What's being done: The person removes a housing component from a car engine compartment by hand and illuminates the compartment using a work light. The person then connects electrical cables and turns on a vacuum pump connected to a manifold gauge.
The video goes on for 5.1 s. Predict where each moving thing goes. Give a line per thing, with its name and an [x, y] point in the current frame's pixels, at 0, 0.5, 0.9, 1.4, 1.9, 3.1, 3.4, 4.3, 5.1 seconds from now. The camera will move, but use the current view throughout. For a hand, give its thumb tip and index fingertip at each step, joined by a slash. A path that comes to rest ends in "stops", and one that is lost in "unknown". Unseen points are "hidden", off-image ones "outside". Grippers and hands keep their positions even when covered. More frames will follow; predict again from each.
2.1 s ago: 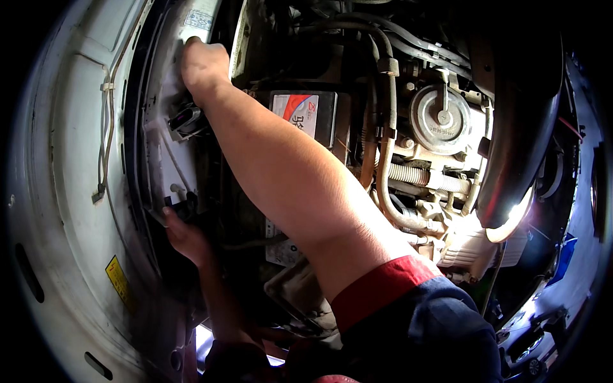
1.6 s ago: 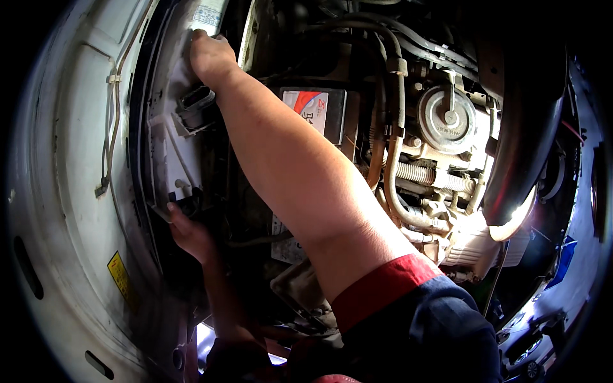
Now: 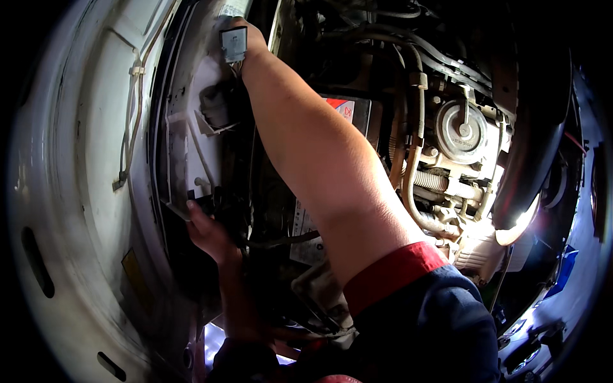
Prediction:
beige plastic blower housing: [198, 81] [173, 106] [174, 112] [177, 124] [173, 130] [176, 138] [176, 138] [176, 140] [176, 106]
left hand: [184, 213]/[193, 211] [189, 218]/[185, 218] [180, 219]/[185, 217] [178, 218]/[187, 216] [181, 237]/[187, 233] [182, 194]/[167, 185] [176, 185]/[164, 176] [182, 219]/[182, 212] [185, 229]/[187, 221]
right hand: [212, 38]/[207, 42] [191, 53]/[200, 60] [192, 67]/[203, 73] [179, 80]/[185, 90] [173, 87]/[179, 98] [166, 90]/[173, 105] [165, 87]/[172, 104] [170, 94]/[170, 108] [202, 45]/[200, 66]

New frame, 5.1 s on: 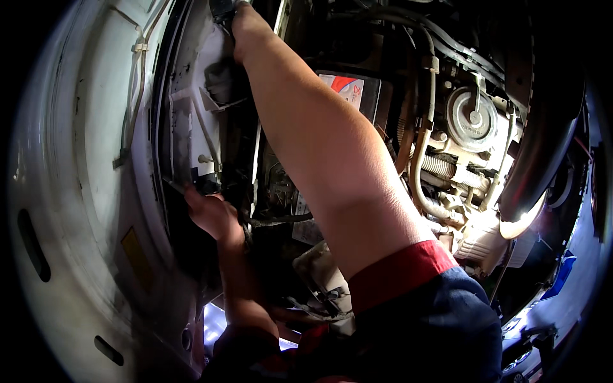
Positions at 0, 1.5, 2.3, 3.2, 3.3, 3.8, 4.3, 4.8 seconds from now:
left hand: [194, 191]/[198, 182] [202, 171]/[203, 160] [210, 181]/[206, 177] [208, 177]/[214, 173] [208, 176]/[213, 171] [171, 175]/[184, 156] [187, 170]/[201, 156] [182, 174]/[195, 158]
right hand: [233, 2]/[227, 24] [190, 37]/[212, 36] [205, 37]/[204, 37] [203, 25]/[198, 31] [201, 24]/[200, 30] [197, 27]/[201, 35] [205, 28]/[213, 36] [207, 31]/[217, 40]

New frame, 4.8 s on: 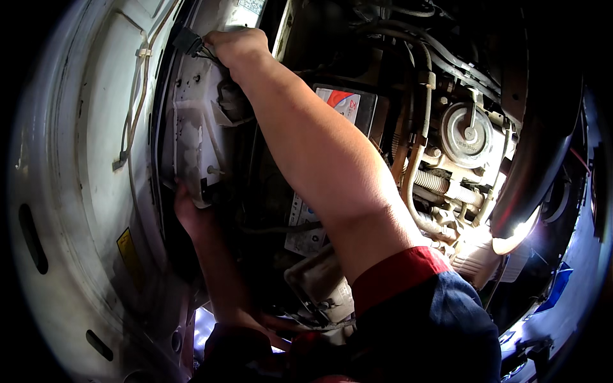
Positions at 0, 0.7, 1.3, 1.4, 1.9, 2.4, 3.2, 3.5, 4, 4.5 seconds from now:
beige plastic blower housing: [204, 80] [206, 84] [206, 87] [205, 88] [205, 85] [205, 88] [200, 93] [199, 92] [199, 92] [205, 94]
left hand: [181, 179]/[195, 164] [180, 181]/[194, 167] [178, 186]/[194, 172] [177, 187]/[193, 172] [177, 187]/[192, 175] [176, 192]/[192, 178] [179, 195]/[191, 184] [178, 195]/[190, 184] [177, 194]/[192, 182] [181, 197]/[195, 186]
right hand: [213, 40]/[222, 49] [214, 44]/[226, 56] [215, 48]/[228, 62] [213, 49]/[228, 62] [214, 25]/[259, 28] [223, 23]/[251, 31] [215, 23]/[257, 27] [213, 17]/[230, 30] [214, 16]/[236, 26] [209, 17]/[243, 25]

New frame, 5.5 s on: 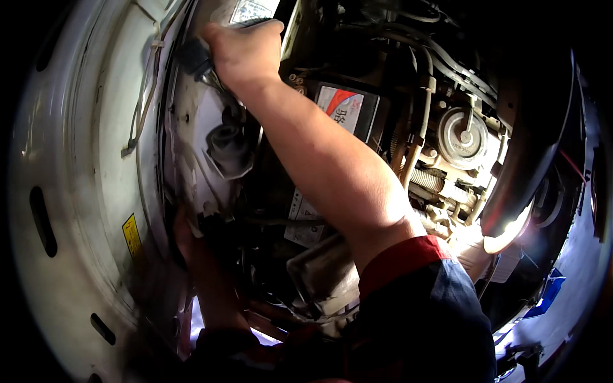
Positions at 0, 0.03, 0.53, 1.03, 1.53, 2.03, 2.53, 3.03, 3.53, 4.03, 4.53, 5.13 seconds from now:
beige plastic blower housing: [206, 103] [208, 104] [217, 102] [247, 123] [270, 171] [291, 238] [281, 322] outside outside hidden hidden hidden
left hand: [178, 205]/[192, 192] [180, 204]/[196, 192] [195, 208]/[200, 201] [178, 233]/[188, 223] [219, 309]/[220, 284] [308, 369]/[259, 336] outside/[263, 381] outside outside outside outside outside
right hand: [214, 31]/[258, 36] [214, 32]/[261, 34] [236, 28]/[287, 34] [301, 24]/[314, 37] [381, 55]/[362, 48] [410, 114]/[389, 91] [383, 194]/[361, 175] outside/[373, 353] outside unknown

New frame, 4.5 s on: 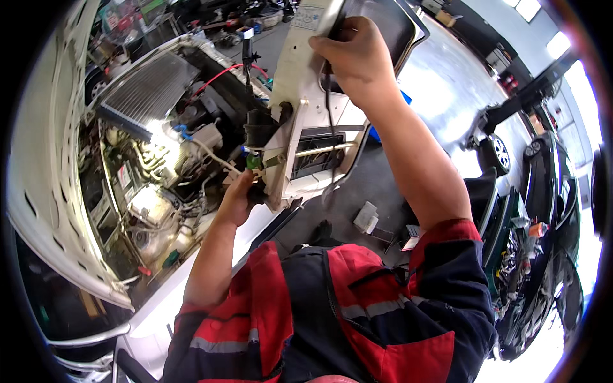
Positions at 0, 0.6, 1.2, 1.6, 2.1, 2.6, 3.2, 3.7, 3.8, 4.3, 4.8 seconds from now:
beige plastic blower housing: [330, 96] [405, 98] [423, 101] [427, 97] [422, 100] [425, 91] [426, 84] [425, 83] [424, 82] [424, 74] [407, 65]
left hand: [247, 170]/[265, 173] [326, 149]/[319, 124] [351, 126]/[352, 113] [357, 123]/[362, 115] [375, 117]/[366, 108] [393, 101]/[382, 94] [388, 92]/[376, 87] [383, 88]/[372, 84] [384, 87]/[372, 82] [387, 81]/[376, 77] [372, 69]/[365, 68]
right hand: [314, 38]/[330, 31] [409, 30]/[418, 32] [418, 41]/[429, 43] [372, 114]/[399, 92] [395, 88]/[400, 83] [421, 69]/[424, 64] [422, 57]/[414, 51] [415, 64]/[409, 45] [411, 65]/[407, 44] [399, 81]/[394, 57] [432, 96]/[446, 86]

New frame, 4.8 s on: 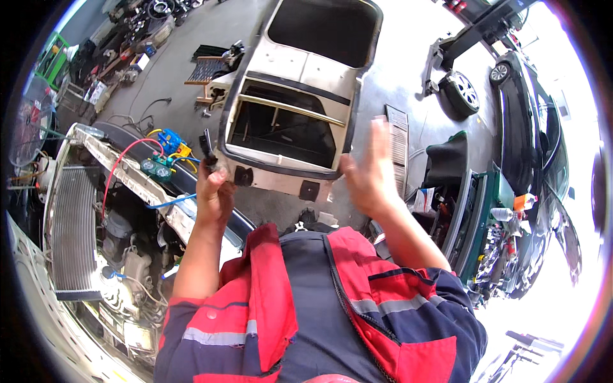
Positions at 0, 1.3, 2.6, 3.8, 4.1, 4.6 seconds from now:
beige plastic blower housing: [299, 81] [279, 32] [411, 114] [402, 123] stops
left hand: [220, 171]/[220, 149] [195, 113]/[211, 98] [395, 82]/[378, 82] [347, 128]/[339, 128] [396, 95]/[395, 90] [391, 58]/[401, 66]
right hand: [345, 159]/[374, 124] [361, 108]/[362, 99] [421, 114]/[419, 117] [402, 153]/[397, 156] [412, 125]/[401, 128] [439, 108]/[433, 103]

